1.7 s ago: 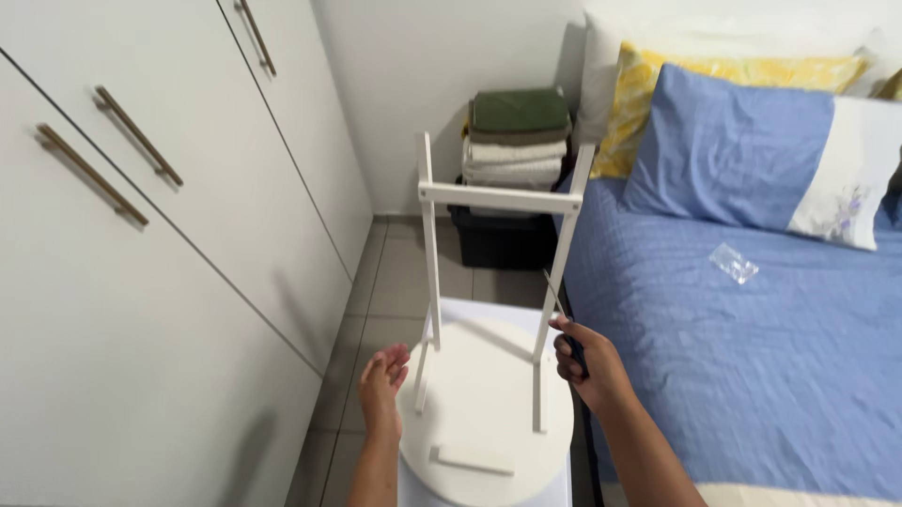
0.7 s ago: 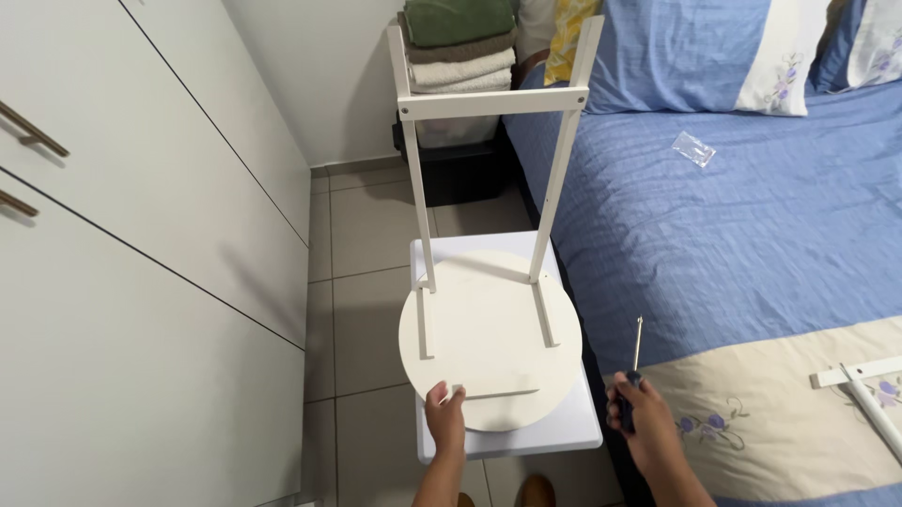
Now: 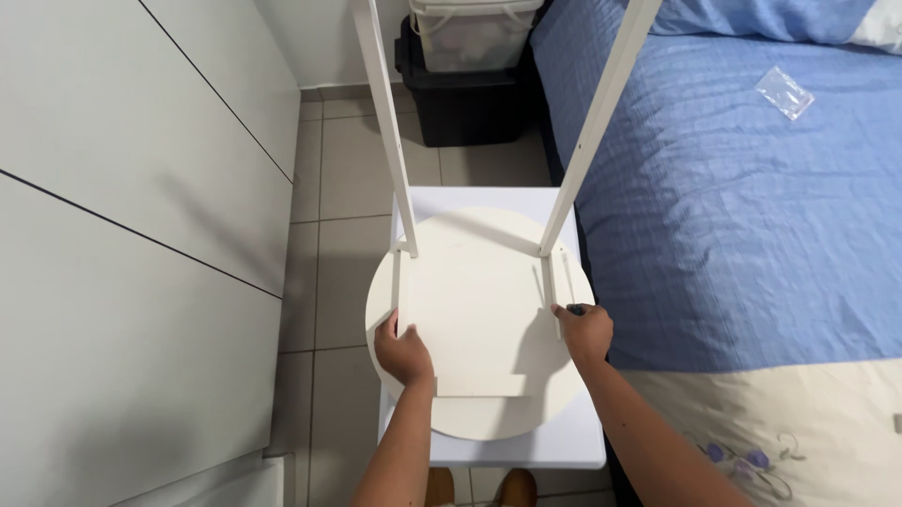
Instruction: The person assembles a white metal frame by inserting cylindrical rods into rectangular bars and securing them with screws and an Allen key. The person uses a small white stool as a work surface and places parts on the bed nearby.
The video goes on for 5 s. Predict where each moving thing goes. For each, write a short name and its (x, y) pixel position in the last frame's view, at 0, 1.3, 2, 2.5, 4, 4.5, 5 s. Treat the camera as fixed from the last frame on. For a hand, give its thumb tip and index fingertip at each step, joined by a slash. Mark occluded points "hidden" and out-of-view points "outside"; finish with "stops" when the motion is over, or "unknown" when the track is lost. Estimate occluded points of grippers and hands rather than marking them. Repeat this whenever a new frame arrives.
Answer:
round white tabletop with attached legs: (479, 324) (493, 310) (492, 295) (506, 305) stops
white folding stool: (490, 331) (490, 331) (490, 331) (490, 331) (511, 320) (515, 328) (511, 341)
dark-handled screwdriver: (575, 306) (540, 378) (522, 371) (538, 397) (643, 364) (658, 397) (628, 493)
left hand: (410, 329)/(399, 315) (446, 344)/(415, 312) (435, 312)/(416, 271) (436, 338)/(404, 313) (432, 343)/(410, 344) (449, 350)/(411, 350) (574, 459)/(548, 411)
right hand: (555, 310)/(566, 328) (519, 364)/(529, 380) (497, 350)/(499, 367) (515, 382)/(518, 405) (626, 351)/(623, 365) (639, 380)/(632, 383) (611, 482)/(600, 470)

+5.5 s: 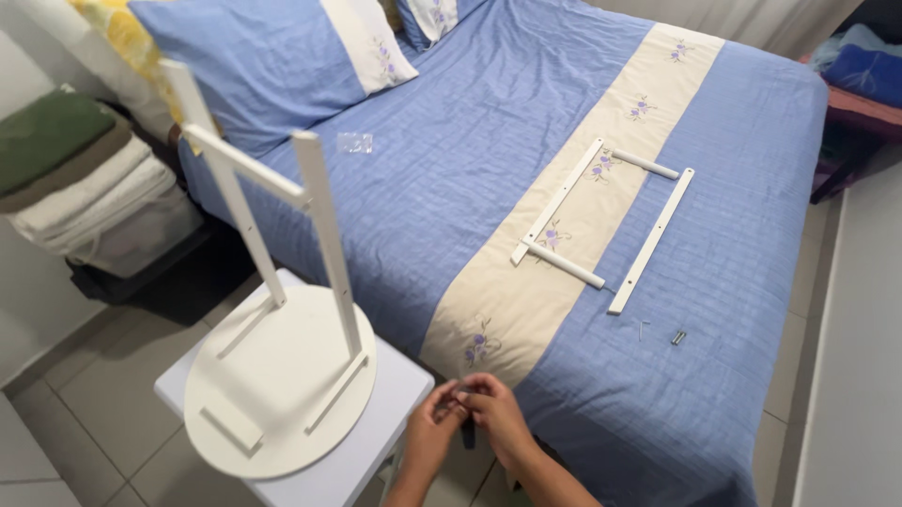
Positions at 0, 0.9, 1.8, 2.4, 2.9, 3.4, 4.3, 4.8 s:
dark-handled screwdriver: (467, 420) (568, 299) (530, 281) stops
long white bar with holes: (651, 239) (651, 239) (650, 245) (646, 213) (649, 170) (641, 188) (637, 244) (635, 230)
white cylindrical rod: (565, 265) (565, 265) (565, 265) (565, 265) (565, 265) (565, 265) (565, 265) (538, 266)
left hand: (466, 404)/(458, 380) (570, 316)/(568, 319) (546, 306)/(533, 291) (563, 304)/(555, 301) (607, 296)/(599, 280) (589, 297)/(588, 295) (557, 294)/(555, 292) (512, 277)/(497, 270)
right hand: (462, 393)/(461, 381) (590, 288)/(579, 288) (617, 274)/(618, 278) (614, 249)/(616, 252) (619, 225)/(613, 225) (606, 244)/(608, 244) (600, 284)/(610, 285) (554, 274)/(565, 261)

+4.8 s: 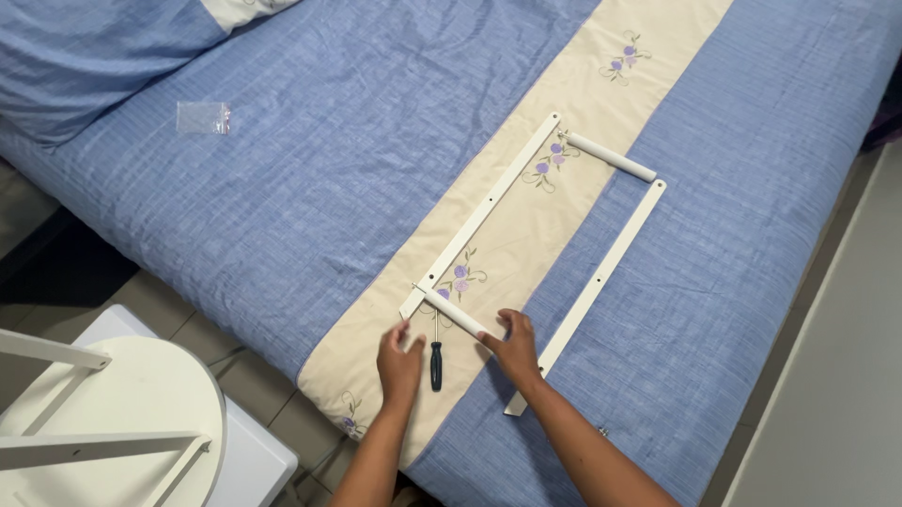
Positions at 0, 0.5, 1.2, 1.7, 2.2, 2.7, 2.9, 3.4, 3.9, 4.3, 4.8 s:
white cylindrical rod: (462, 320) (480, 289) (499, 306) (446, 294) (431, 286) (427, 289) (430, 295) (432, 318) (399, 348) (468, 320) (489, 311)
small metal screw: hidden hidden (534, 385) (522, 352) hidden hidden hidden (516, 336) (518, 320) hidden hidden
left hand: (423, 336)/(409, 321) (436, 295)/(415, 274) (443, 269)/(459, 272) (400, 273)/(422, 263) (380, 277)/(402, 251) (390, 283)/(390, 254) (392, 288)/(389, 260) (391, 312)/(391, 293) (370, 342)/(371, 336) (458, 305)/(459, 308) (433, 297)/(418, 282)
right hand: (481, 332)/(500, 312) (480, 309)/(484, 299) (502, 313)/(488, 286) (484, 307)/(457, 292) (484, 321)/(472, 285) (500, 305)/(482, 296) (507, 317)/(492, 313) (503, 302)/(495, 309) (528, 314)/(513, 316) (498, 348)/(502, 346) (501, 340)/(510, 332)

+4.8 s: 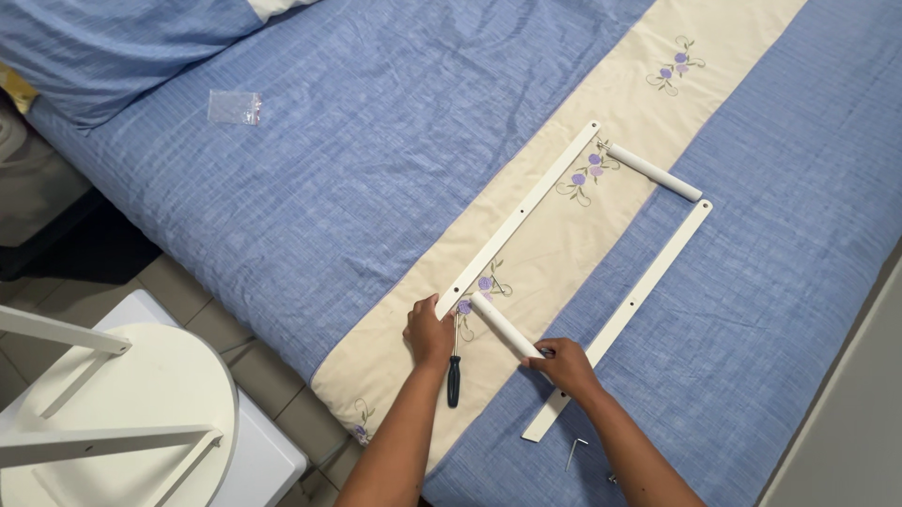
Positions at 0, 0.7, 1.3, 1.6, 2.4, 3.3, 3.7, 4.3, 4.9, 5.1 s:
white cylindrical rod: (510, 332) (509, 329) (494, 328) (444, 373) (395, 498) (417, 502) (440, 483) (472, 413) (497, 343) (490, 348)
small metal screw: hidden (550, 357) (562, 326) (510, 337) hidden hidden hidden hidden hidden (542, 384)
left hand: (452, 313)/(436, 297) (449, 301)/(442, 282) (511, 342)/(518, 321) (471, 381)/(474, 346) outside/(417, 498) outside/(456, 503) outside/(482, 479) (508, 443)/(518, 410) (517, 356)/(527, 357) (509, 360)/(519, 361)
right hand: (522, 365)/(530, 356) (557, 350)/(547, 343) (570, 319)/(563, 315) (515, 330)/(511, 326) (461, 442)/(455, 446) (492, 450)/(475, 470) (516, 436)/(496, 441) (548, 387)/(528, 402) (551, 371)/(543, 372) (565, 356)/(561, 353)

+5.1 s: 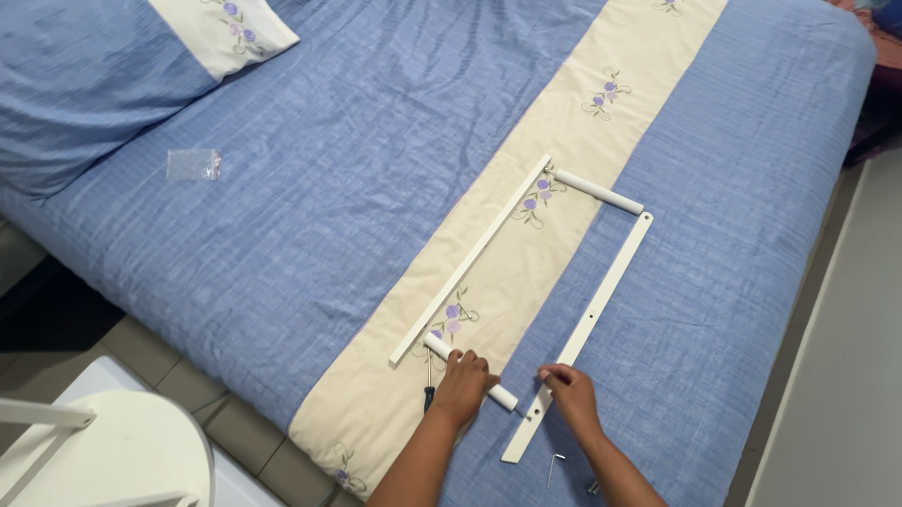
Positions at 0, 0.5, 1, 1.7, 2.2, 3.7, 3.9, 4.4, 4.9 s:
long white bar with holes: (584, 331) (584, 331) (584, 331) (586, 317) (626, 252) outside outside outside outside
white cylindrical rod: (471, 372) (477, 353) (476, 362) stops
left hand: (488, 382)/(498, 382) (485, 363)/(496, 345) (465, 327)/(470, 310) (466, 331)/(470, 314) (471, 337)/(473, 318) outside outside outside outside
right hand: (542, 372)/(539, 370) (589, 242)/(591, 242) (591, 209)/(602, 199) (627, 220)/(638, 227) (657, 137)/(671, 141) outside outside outside outside

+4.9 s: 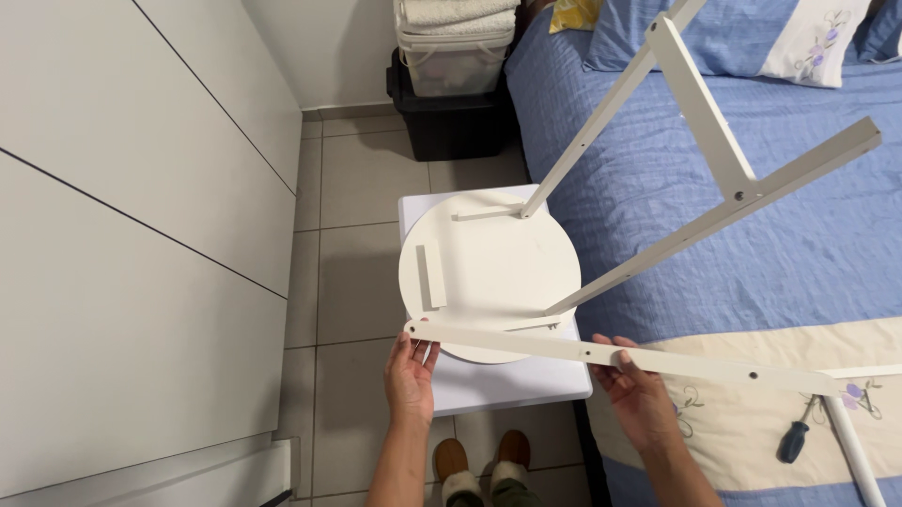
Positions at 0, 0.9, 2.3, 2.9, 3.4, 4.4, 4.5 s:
long white bar with holes: (620, 358) (624, 376) (638, 388) (700, 399) (835, 412) outside outside
left hand: (406, 336)/(412, 325) (375, 337)/(381, 315) (458, 370)/(444, 333) (444, 354)/(440, 356) (529, 350)/(521, 352) (759, 396)/(760, 405) (775, 402)/(775, 413)
right hand: (624, 354)/(616, 341) (645, 363)/(635, 336) (699, 357)/(673, 342) (710, 365)/(686, 374) (845, 395)/(809, 398) outside outside

